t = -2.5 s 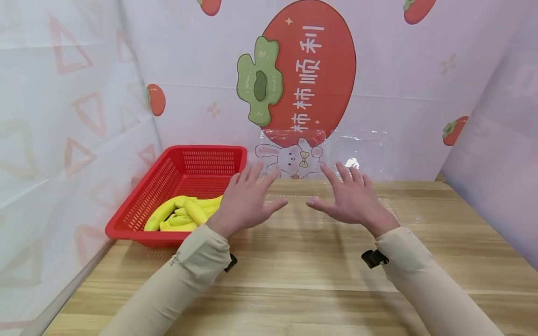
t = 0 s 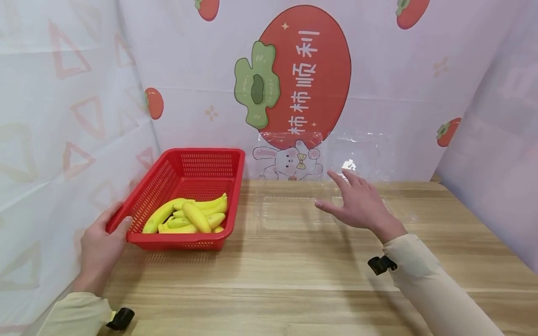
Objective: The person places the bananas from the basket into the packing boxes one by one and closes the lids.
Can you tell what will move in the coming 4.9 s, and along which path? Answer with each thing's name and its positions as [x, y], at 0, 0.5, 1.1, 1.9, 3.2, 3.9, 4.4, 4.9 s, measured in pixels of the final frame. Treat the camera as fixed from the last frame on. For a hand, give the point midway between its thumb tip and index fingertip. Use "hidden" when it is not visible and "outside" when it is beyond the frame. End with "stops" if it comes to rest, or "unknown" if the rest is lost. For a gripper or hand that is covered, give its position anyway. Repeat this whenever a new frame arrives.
right hand: [324, 188] [314, 183] [283, 175] [239, 173] [183, 177] [159, 195] [162, 200] [170, 208]

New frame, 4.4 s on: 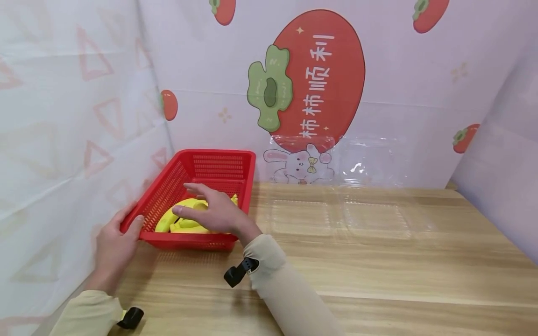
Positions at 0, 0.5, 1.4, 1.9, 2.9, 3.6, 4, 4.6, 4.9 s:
yellow banana: [210, 217] [210, 217] [200, 211] [202, 204] [199, 195] [220, 185] [244, 181] [271, 183] [283, 181]
right hand: [176, 201] [183, 208] [196, 212] [191, 205] [195, 194] [221, 185] [245, 182] [271, 183] [283, 181]

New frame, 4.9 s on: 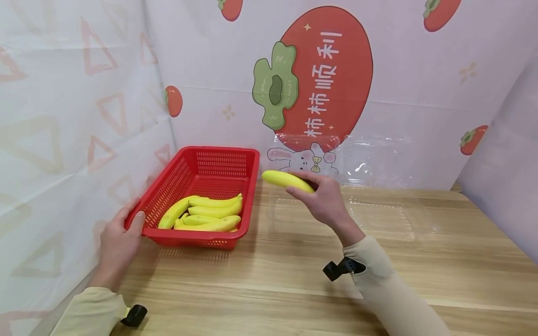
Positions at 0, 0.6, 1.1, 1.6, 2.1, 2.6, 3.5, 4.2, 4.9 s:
yellow banana: [289, 181] [313, 172] [309, 176] [310, 187] [307, 196] [308, 202] [307, 207] [305, 212] [308, 215]
right hand: [288, 181] [309, 175] [309, 178] [305, 187] [303, 198] [303, 203] [303, 208] [304, 205] [303, 190]

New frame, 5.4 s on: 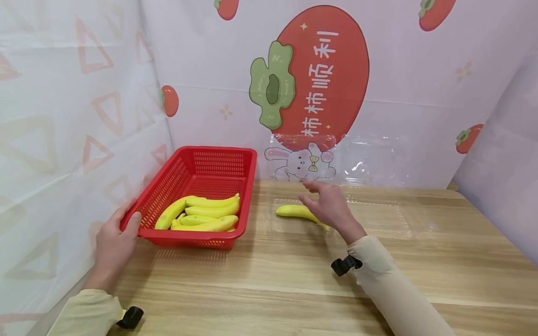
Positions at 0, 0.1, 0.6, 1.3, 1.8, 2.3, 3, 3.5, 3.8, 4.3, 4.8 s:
right hand: [300, 191] [300, 191] [294, 191] [276, 186] [250, 185] [228, 189] [203, 203] [202, 209] [202, 216] [205, 223] [207, 227]

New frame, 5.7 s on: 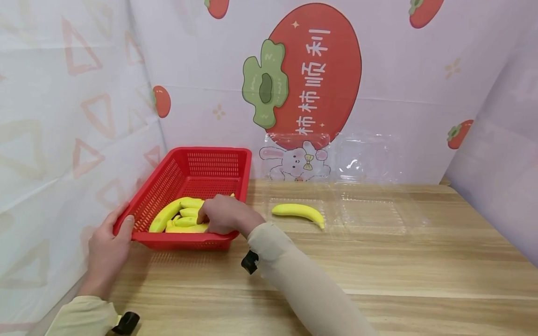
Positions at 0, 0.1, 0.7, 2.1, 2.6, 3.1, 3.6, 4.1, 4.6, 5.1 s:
yellow banana: [197, 228] [197, 228] [191, 223] [190, 195] [194, 191] [195, 191] [198, 191] [207, 180] [233, 177] [265, 171]
right hand: [200, 231] [199, 232] [192, 225] [198, 199] [201, 195] [203, 196] [204, 196] [215, 187] [240, 182] [271, 176]

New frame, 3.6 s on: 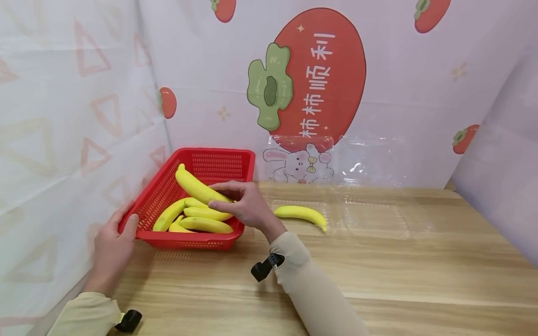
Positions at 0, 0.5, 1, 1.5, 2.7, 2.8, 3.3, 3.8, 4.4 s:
yellow banana: [203, 191] [212, 180] [237, 178] [269, 172] [303, 169] [303, 169] [300, 183] [295, 196] [294, 199]
right hand: [208, 196] [219, 187] [244, 183] [274, 178] [307, 174] [308, 174] [305, 186] [298, 199] [298, 202]

